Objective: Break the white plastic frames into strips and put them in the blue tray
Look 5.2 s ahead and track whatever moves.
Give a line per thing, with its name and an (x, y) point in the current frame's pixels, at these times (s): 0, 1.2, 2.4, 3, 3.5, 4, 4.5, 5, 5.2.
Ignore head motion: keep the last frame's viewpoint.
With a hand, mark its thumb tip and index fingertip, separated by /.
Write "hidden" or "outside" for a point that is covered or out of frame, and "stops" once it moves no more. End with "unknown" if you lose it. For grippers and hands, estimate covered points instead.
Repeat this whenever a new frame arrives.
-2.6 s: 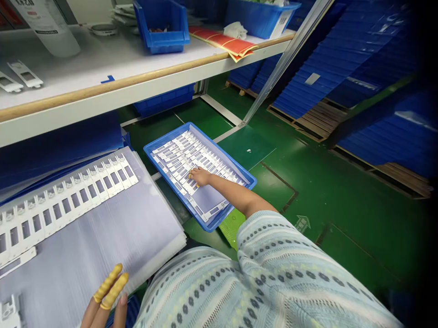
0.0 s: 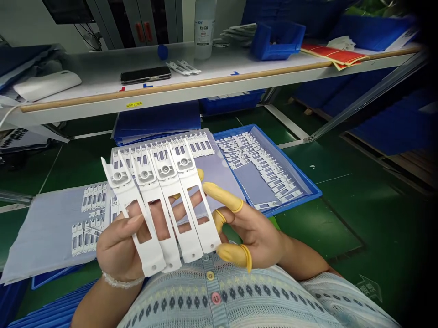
bunch of white plastic frames: (164, 208) (156, 195) (119, 216) (117, 221) (100, 220) (113, 213) (118, 208) (129, 197) (147, 194)
left hand: (143, 208)/(159, 240) (161, 197)/(160, 202) (113, 210)/(123, 202) (110, 212)/(127, 198) (107, 216)/(107, 194) (111, 212)/(117, 189) (121, 209)/(118, 200) (136, 194)/(136, 174) (154, 195)/(155, 180)
right hand: (221, 256)/(201, 185) (170, 196)/(173, 193) (174, 172)/(175, 171) (169, 174)/(171, 171) (147, 199)/(151, 203) (141, 240)/(155, 236) (139, 238)/(156, 235) (148, 208)/(146, 207) (155, 206)/(154, 201)

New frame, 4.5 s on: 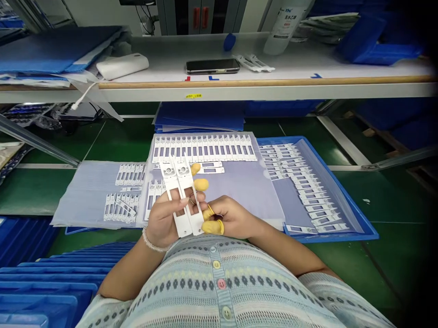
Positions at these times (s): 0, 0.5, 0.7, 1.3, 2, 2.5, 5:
bunch of white plastic frames: (181, 198) (187, 188) (196, 187) (202, 199) (210, 193) (212, 193) (247, 164)
left hand: (188, 200)/(189, 192) (195, 187)/(193, 166) (205, 191)/(203, 175) (212, 203)/(209, 186) (205, 206)/(199, 189) (202, 204)/(197, 187) unknown
right hand: (199, 233)/(208, 232) (210, 205)/(204, 203) (200, 201)/(199, 196) (206, 204)/(205, 200) (224, 195)/(223, 196) (222, 197)/(221, 195) (279, 170)/(274, 167)

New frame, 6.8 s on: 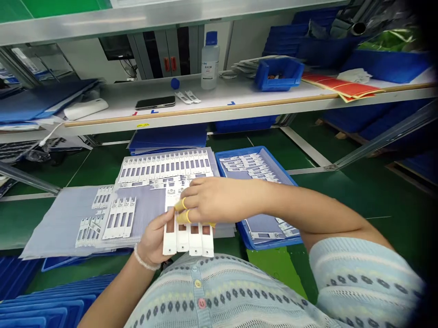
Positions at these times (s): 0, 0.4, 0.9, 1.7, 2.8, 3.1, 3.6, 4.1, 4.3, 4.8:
bunch of white plastic frames: (188, 223) (142, 213) (133, 219) (115, 224) (67, 238) (77, 222) (95, 208) stops
left hand: (178, 207)/(195, 209) (128, 219)/(144, 189) (113, 228)/(127, 203) (89, 237)/(128, 193) (56, 235)/(64, 219) (66, 222)/(73, 203) (82, 214)/(104, 184) (89, 220)/(105, 189) (89, 217)/(102, 191) (78, 225)/(98, 200)
right hand: (195, 221)/(188, 223) (177, 245)/(173, 189) (168, 271)/(170, 200) (146, 261)/(144, 207) (142, 186)/(142, 182) (105, 212)/(99, 200) (113, 232)/(108, 194) (116, 235)/(108, 197) (108, 236)/(100, 201) (105, 237)/(96, 221)

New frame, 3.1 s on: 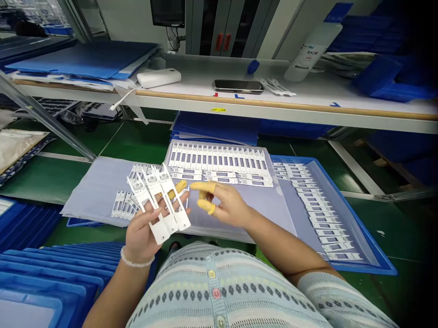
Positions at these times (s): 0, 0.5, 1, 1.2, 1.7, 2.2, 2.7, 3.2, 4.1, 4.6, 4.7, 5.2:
bunch of white plastic frames: (160, 203) (200, 197) (207, 199) (202, 197) (192, 196) (203, 194) (195, 203) stops
white plastic frame: hidden hidden hidden hidden hidden (148, 201) (178, 225) (181, 220) (209, 202) (205, 205) stops
left hand: (159, 204)/(161, 183) (212, 207)/(217, 172) (225, 216)/(226, 180) (217, 211)/(225, 182) (197, 216)/(211, 190) (167, 204)/(165, 186) (171, 223)/(174, 212) (176, 221)/(177, 209) (201, 221)/(192, 194) (191, 224)/(193, 206) (191, 223)/(193, 207) (178, 221)/(166, 196)
right hand: (198, 201)/(189, 185) (233, 233)/(225, 185) (244, 239)/(240, 191) (243, 240)/(241, 197) (211, 232)/(201, 212) (200, 222)/(198, 206) (194, 226)/(192, 213) (191, 227)/(192, 218) (207, 226)/(206, 213) (207, 226)/(205, 219) (205, 226)/(204, 218) (204, 229)/(206, 204)

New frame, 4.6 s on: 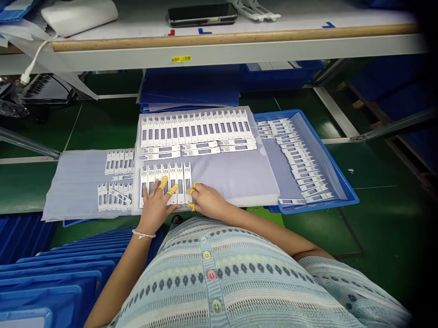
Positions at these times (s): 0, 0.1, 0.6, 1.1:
left hand: (177, 204)/(176, 187) (176, 204)/(176, 187) (162, 205)/(143, 183) (157, 204)/(142, 184)
right hand: (192, 203)/(190, 197) (191, 203)/(189, 196) (190, 206)/(188, 181) (190, 203)/(188, 179)

